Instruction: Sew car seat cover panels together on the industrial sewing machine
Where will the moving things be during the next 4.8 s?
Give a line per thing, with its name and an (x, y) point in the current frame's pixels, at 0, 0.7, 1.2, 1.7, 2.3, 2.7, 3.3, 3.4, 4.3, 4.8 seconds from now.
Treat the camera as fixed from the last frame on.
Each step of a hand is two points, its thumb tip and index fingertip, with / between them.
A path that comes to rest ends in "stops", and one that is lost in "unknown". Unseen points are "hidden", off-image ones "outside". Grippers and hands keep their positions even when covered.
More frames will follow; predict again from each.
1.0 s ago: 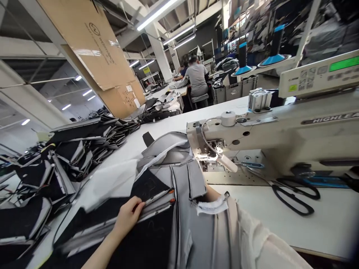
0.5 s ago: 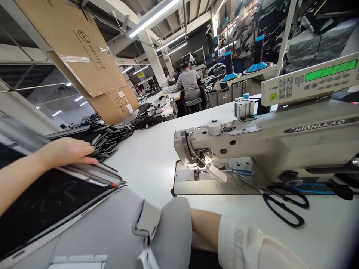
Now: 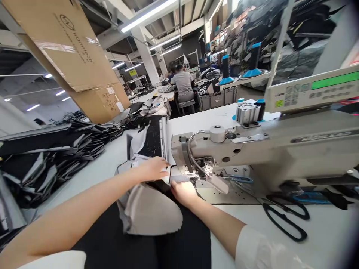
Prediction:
black and grey car seat cover: (151, 191) (140, 193) (146, 199) (142, 208) (144, 204) (147, 199) (147, 196) (148, 198) (153, 192) (155, 188)
left hand: (167, 180)/(170, 172) (101, 193)/(112, 185) (128, 182)/(129, 185) (123, 194)/(113, 199) (135, 222)/(142, 196) (137, 192)/(147, 181) (164, 205)/(170, 205) (169, 207)/(175, 206) (185, 196)/(189, 196) (188, 197)/(189, 198)
right hand: (170, 188)/(174, 186) (157, 199)/(154, 183) (157, 202)/(157, 182) (154, 181)/(159, 190) (153, 184)/(159, 188) (166, 193)/(159, 187) (163, 198)/(164, 196) (166, 199)/(167, 198) (190, 209)/(184, 205) (198, 197)/(189, 188)

